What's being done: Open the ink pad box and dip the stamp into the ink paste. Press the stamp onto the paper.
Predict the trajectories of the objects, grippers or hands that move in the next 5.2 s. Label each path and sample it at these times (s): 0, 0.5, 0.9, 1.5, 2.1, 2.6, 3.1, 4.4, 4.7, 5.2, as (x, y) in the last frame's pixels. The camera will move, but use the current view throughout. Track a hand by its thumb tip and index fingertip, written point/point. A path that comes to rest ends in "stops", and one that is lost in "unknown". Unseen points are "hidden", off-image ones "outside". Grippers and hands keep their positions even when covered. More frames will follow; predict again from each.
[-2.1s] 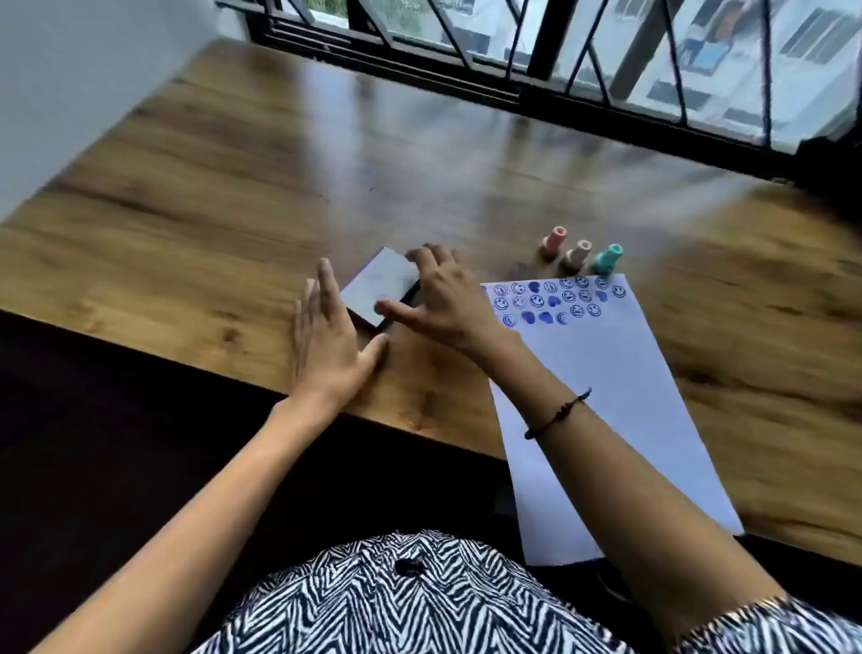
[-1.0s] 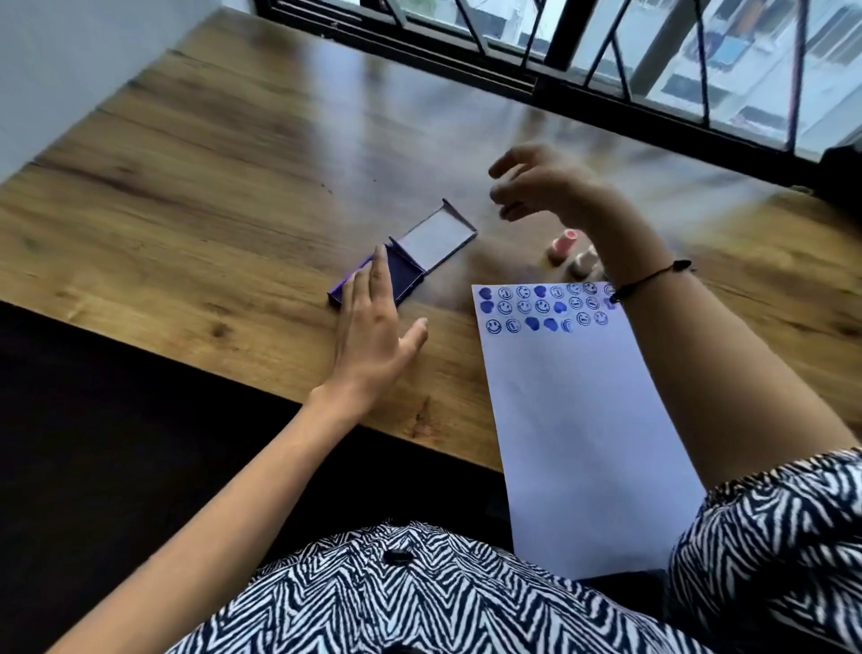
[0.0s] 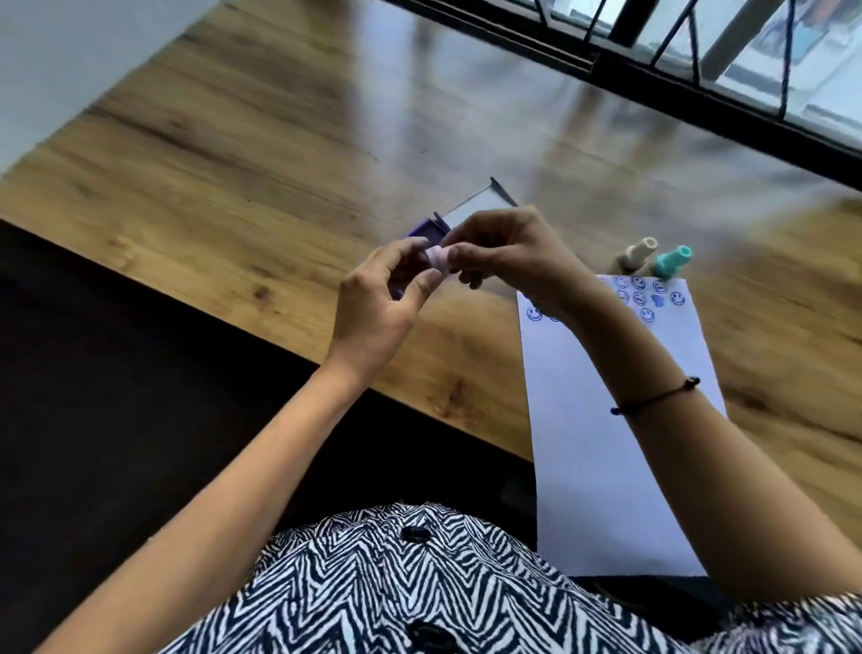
pink stamp: (446, 258) hidden hidden hidden (468, 248) (699, 302) (678, 307) (751, 311) (716, 314) (645, 309)
pink stamp cap: (434, 259) (379, 264) (383, 271) (387, 276) (390, 273) (667, 375) (665, 372) (665, 367) (656, 322) (625, 306)
left hand: (438, 270)/(428, 241) (387, 269)/(388, 261) (391, 276)/(392, 265) (391, 280)/(391, 274) (394, 280)/(395, 270) (662, 372)/(657, 356) (662, 368)/(654, 353) (661, 369)/(658, 354) (656, 331)/(659, 319) (627, 309)/(637, 298)
right hand: (447, 253)/(443, 252) (443, 205)/(434, 209) (434, 227)/(422, 225) (415, 251)/(403, 248) (462, 248)/(462, 239) (688, 303)/(688, 294) (685, 304)/(676, 296) (731, 305)/(745, 304) (701, 306)/(713, 304) (629, 300)/(638, 300)

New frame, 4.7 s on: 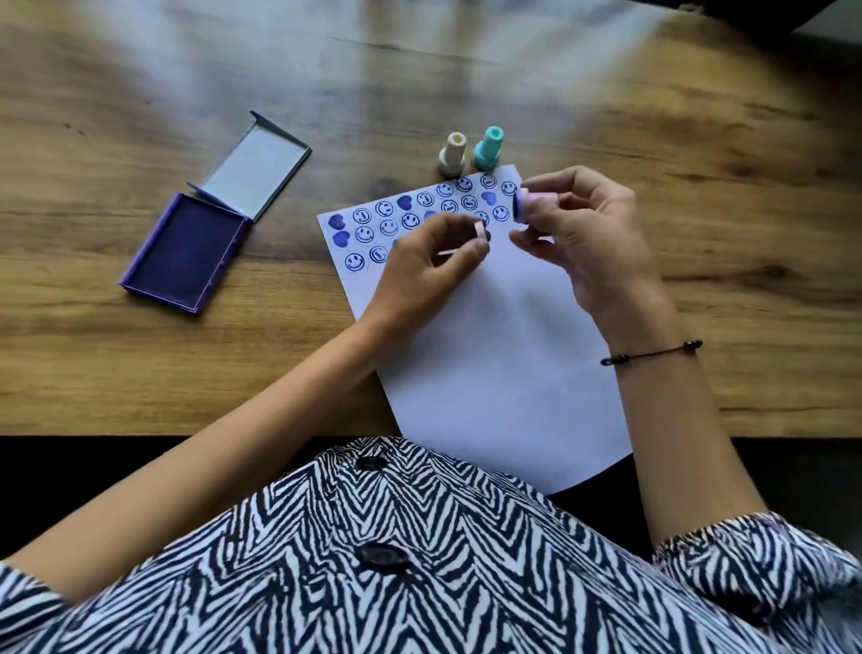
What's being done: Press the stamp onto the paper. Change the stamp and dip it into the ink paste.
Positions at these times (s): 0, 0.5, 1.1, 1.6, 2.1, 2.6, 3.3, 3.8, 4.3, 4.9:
pink stamp: (535, 205) (447, 230) (308, 296) stops
pink stamp cap: (481, 233) (422, 235) hidden hidden hidden hidden hidden hidden hidden hidden
beige stamp: (453, 152) (453, 152) (453, 152) (359, 186) (244, 228) (161, 201) (195, 230) (181, 263) (382, 185) (539, 177)
beige stamp cap: hidden hidden hidden hidden (192, 257) (70, 282) (122, 282) (115, 291) (245, 252) (529, 249)
left hand: (483, 244)/(484, 229) (427, 238)/(434, 220) (242, 248)/(257, 238) (252, 240)/(265, 231) (197, 271)/(192, 246) (79, 282)/(78, 292) (124, 288)/(135, 284) (118, 289)/(134, 288) (256, 262)/(261, 254) (528, 250)/(518, 248)
right hand: (516, 201)/(526, 196) (423, 227)/(430, 225) (292, 283)/(287, 271) (447, 150)/(442, 144) (208, 257)/(195, 233) (121, 226)/(99, 225) (170, 236)/(158, 233) (146, 258)/(147, 262) (347, 200)/(344, 192) (533, 184)/(528, 177)

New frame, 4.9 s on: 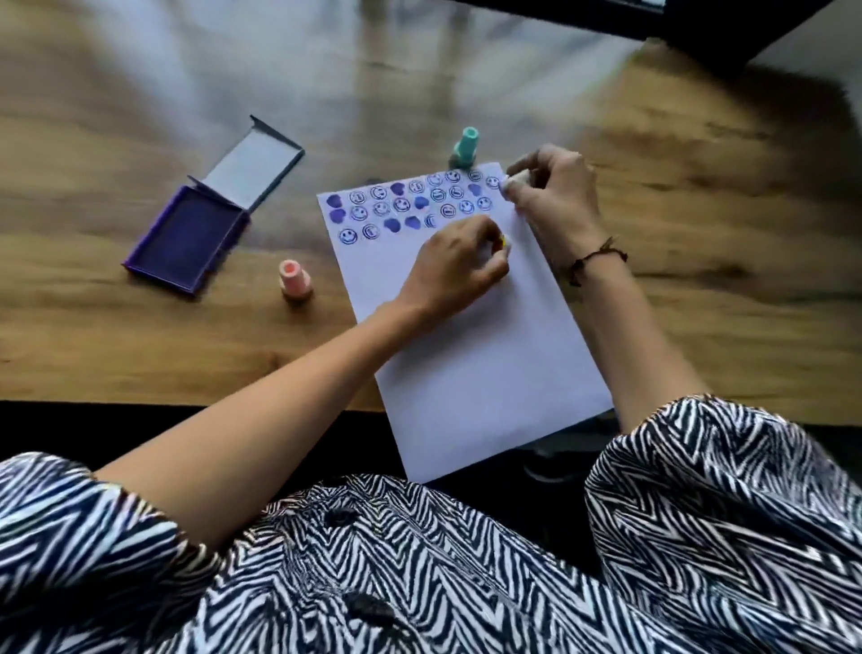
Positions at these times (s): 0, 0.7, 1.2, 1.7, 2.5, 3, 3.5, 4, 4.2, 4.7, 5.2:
beige stamp: (516, 183) (504, 191) (520, 182) (538, 171) (508, 202) (417, 176) (287, 244) (292, 235) stops
beige stamp cap: (502, 243) (502, 245) (502, 247) (503, 247) (482, 205) (400, 181) hidden hidden hidden hidden hidden
teal stamp: (466, 146) (466, 146) (466, 146) (466, 146) (466, 146) (466, 146) (466, 146) (464, 148) (454, 144) (244, 165) (162, 252)
teal stamp cap: hidden hidden hidden hidden hidden hidden hidden hidden hidden (229, 171) (103, 267)
left hand: (502, 243)/(492, 242) (502, 243)/(490, 238) (500, 247)/(491, 240) (502, 246)/(492, 239) (480, 214)/(485, 205) (398, 182)/(407, 183) (250, 224)/(258, 206) (315, 182)/(331, 168) (333, 175)/(347, 155) (221, 171)/(225, 158) (94, 264)/(93, 261)
right hand: (507, 185)/(502, 179) (507, 187)/(500, 186) (510, 188)/(501, 184) (535, 169)/(530, 158) (497, 202)/(502, 193) (411, 173)/(407, 168) (292, 228)/(283, 225) (463, 147)/(461, 121) (454, 142)/(450, 132) (251, 169)/(238, 161) (167, 250)/(157, 236)

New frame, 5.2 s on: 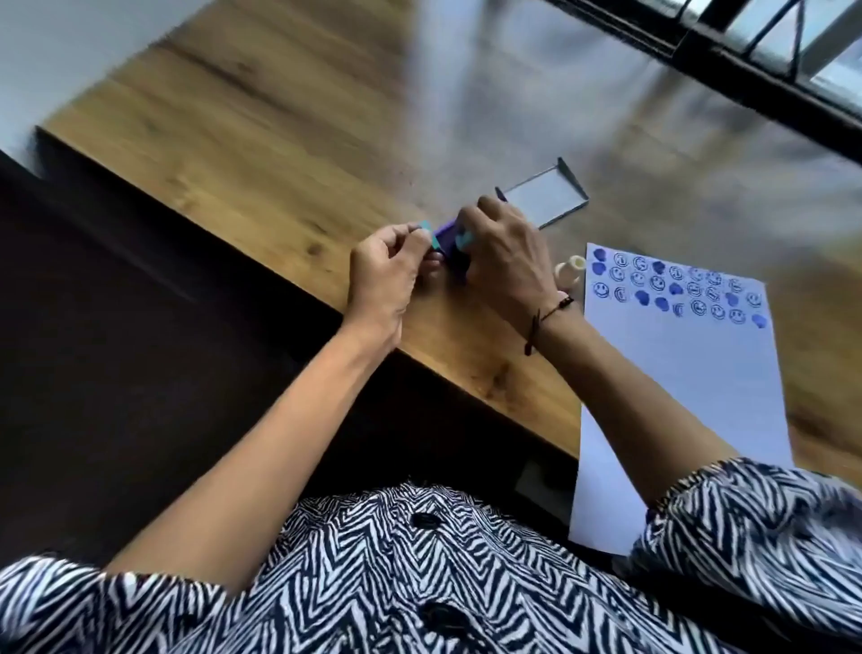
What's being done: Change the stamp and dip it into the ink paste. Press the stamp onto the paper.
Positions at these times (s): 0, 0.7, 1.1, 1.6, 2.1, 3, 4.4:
teal stamp: (463, 240) (465, 240) (584, 213) (614, 303) (603, 302) (653, 304) (547, 247)
teal stamp cap: (430, 236) (433, 241) (487, 252) (618, 394) (609, 404) (610, 398) (475, 281)
left hand: (421, 231)/(430, 230) (432, 243)/(434, 236) (486, 254)/(490, 234) (626, 395)/(611, 370) (617, 404)/(600, 375) (620, 399)/(603, 375) (474, 284)/(486, 277)
right hand: (467, 241)/(463, 226) (470, 232)/(461, 230) (569, 218)/(569, 202) (610, 305)/(607, 291) (610, 296)/(601, 286) (632, 307)/(639, 295) (544, 246)/(535, 236)

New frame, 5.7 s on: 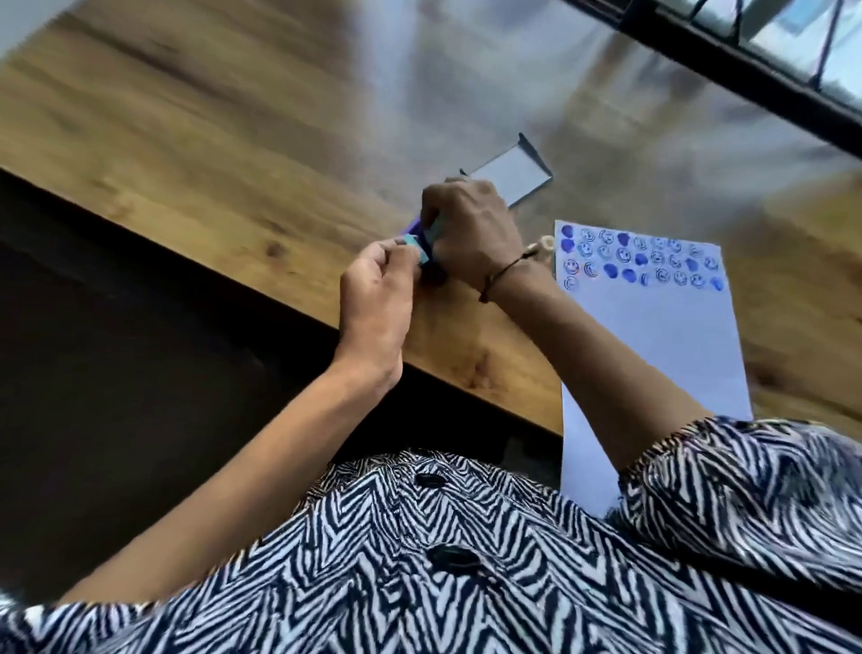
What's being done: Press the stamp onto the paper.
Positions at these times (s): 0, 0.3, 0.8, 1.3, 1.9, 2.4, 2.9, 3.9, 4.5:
teal stamp: (435, 228) (544, 160) (602, 276) (600, 279) (590, 283) (589, 282) (689, 294) (618, 311) (546, 327)
teal stamp cap: (415, 248) (484, 261) (613, 359) hidden hidden hidden (602, 349) (595, 309) hidden
left hand: (410, 243)/(427, 244) (490, 260)/(502, 243) (588, 371)/(576, 371) (605, 352)/(590, 338) (596, 357)/(586, 336) (591, 354)/(586, 331) (604, 344)/(588, 331) (591, 306)/(597, 294) (522, 297)/(543, 292)
right hand: (437, 215)/(427, 211) (524, 168)/(524, 151) (604, 278)/(598, 262) (611, 277)/(600, 265) (609, 282)/(598, 270) (609, 283)/(596, 272) (675, 294)/(686, 285) (608, 309)/(612, 305) (547, 329)/(553, 322)

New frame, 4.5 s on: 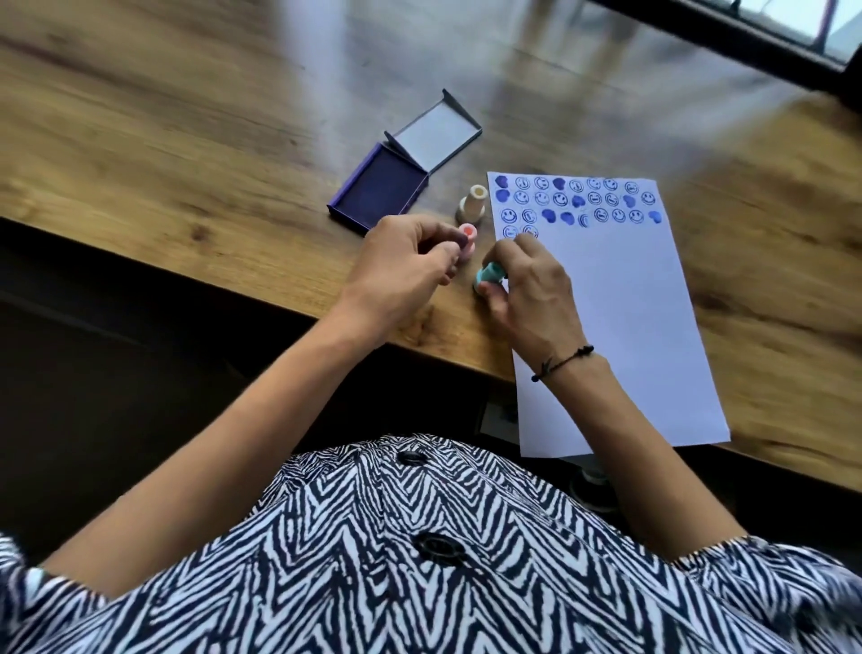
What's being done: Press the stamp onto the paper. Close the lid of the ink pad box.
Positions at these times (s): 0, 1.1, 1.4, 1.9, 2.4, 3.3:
grey ink pad lid: (435, 133) (441, 45) (401, 80) (379, 200) (376, 195) (368, 195)
left hand: (452, 243)/(473, 235) (444, 103)/(419, 32) (394, 138)/(381, 54) (307, 173)/(331, 138) (307, 173)/(337, 136) (314, 176)/(342, 145)
right hand: (488, 276)/(494, 268) (509, 8)/(447, 85) (406, 59)/(393, 95) (386, 234)/(391, 169) (378, 220)/(392, 164) (371, 232)/(380, 176)

